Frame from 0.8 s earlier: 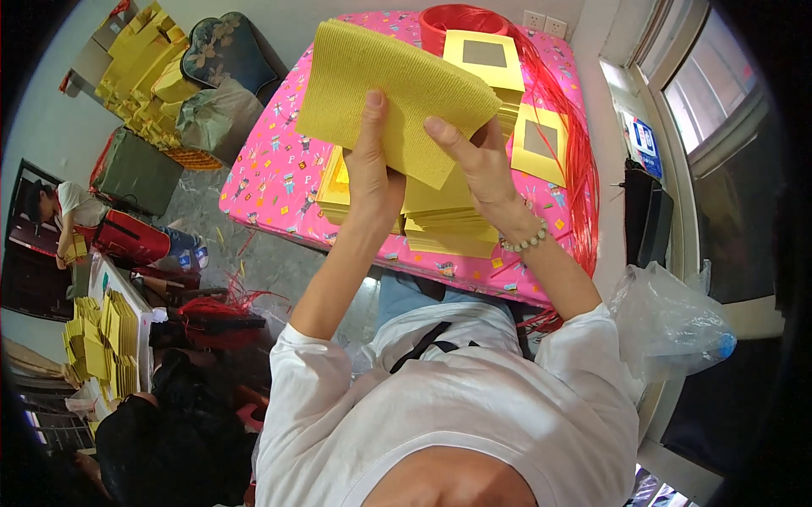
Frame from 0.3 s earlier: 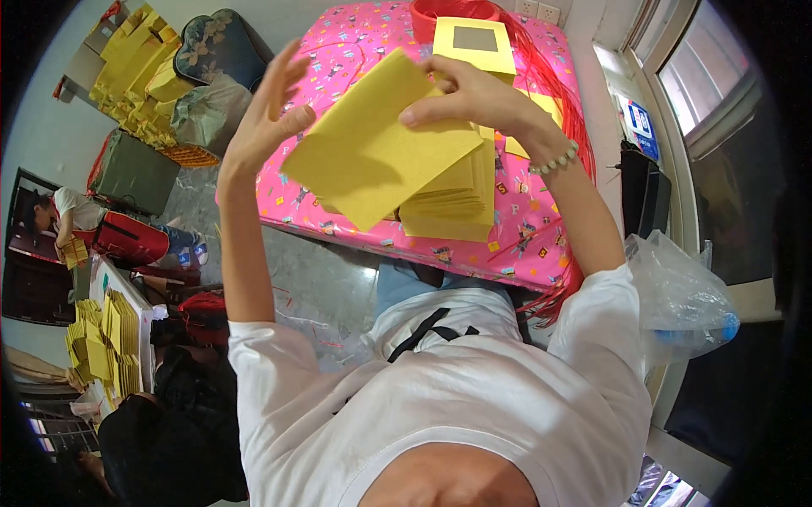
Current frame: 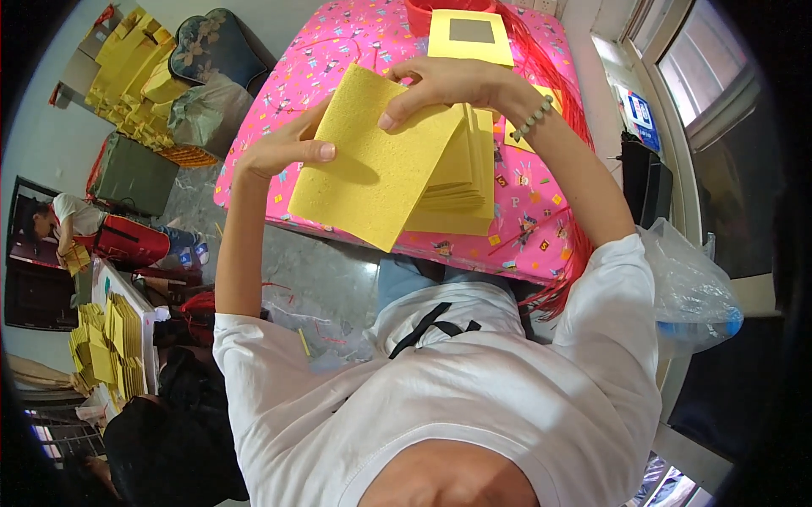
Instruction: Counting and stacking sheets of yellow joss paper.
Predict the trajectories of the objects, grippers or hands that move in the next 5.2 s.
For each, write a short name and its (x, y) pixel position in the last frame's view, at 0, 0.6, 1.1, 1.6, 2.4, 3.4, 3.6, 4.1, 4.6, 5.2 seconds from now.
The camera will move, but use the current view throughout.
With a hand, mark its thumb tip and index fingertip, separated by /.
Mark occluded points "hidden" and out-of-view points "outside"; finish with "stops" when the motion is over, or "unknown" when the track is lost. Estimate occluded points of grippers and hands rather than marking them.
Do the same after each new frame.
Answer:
bundle of folded yellow joss paper: (374, 155) (395, 110) (423, 125) (430, 123) (434, 123) (436, 114) (443, 117) (447, 112) (456, 105) (445, 109)
left hand: (336, 153)/(349, 97) (366, 97)/(376, 99) (398, 111)/(406, 112) (410, 108)/(419, 113) (414, 104)/(421, 111) (377, 114)/(414, 116) (383, 120)/(417, 119) (376, 113)/(416, 115) (382, 108)/(422, 112) (375, 97)/(413, 101)
right hand: (388, 121)/(392, 98) (439, 23)/(424, 56) (448, 93)/(450, 87) (456, 94)/(457, 78) (489, 117)/(483, 99) (488, 135)/(487, 115) (496, 131)/(474, 123) (502, 123)/(486, 110) (491, 134)/(493, 117) (503, 150)/(503, 124)

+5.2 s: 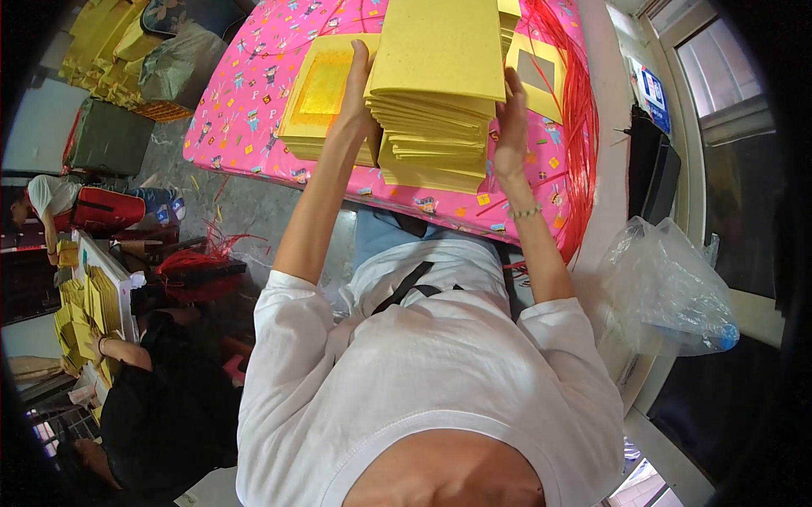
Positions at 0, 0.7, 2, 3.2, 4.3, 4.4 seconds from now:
left hand: (355, 36)/(400, 43) (396, 9)/(429, 25) (394, 5)/(428, 17) (384, 9)/(419, 20) (368, 35)/(397, 42) (365, 38)/(395, 44)
right hand: (502, 104)/(503, 76) (417, 168)/(415, 161) (417, 154)/(413, 146) (403, 158)/(404, 153) (500, 140)/(514, 111) (512, 134)/(524, 108)

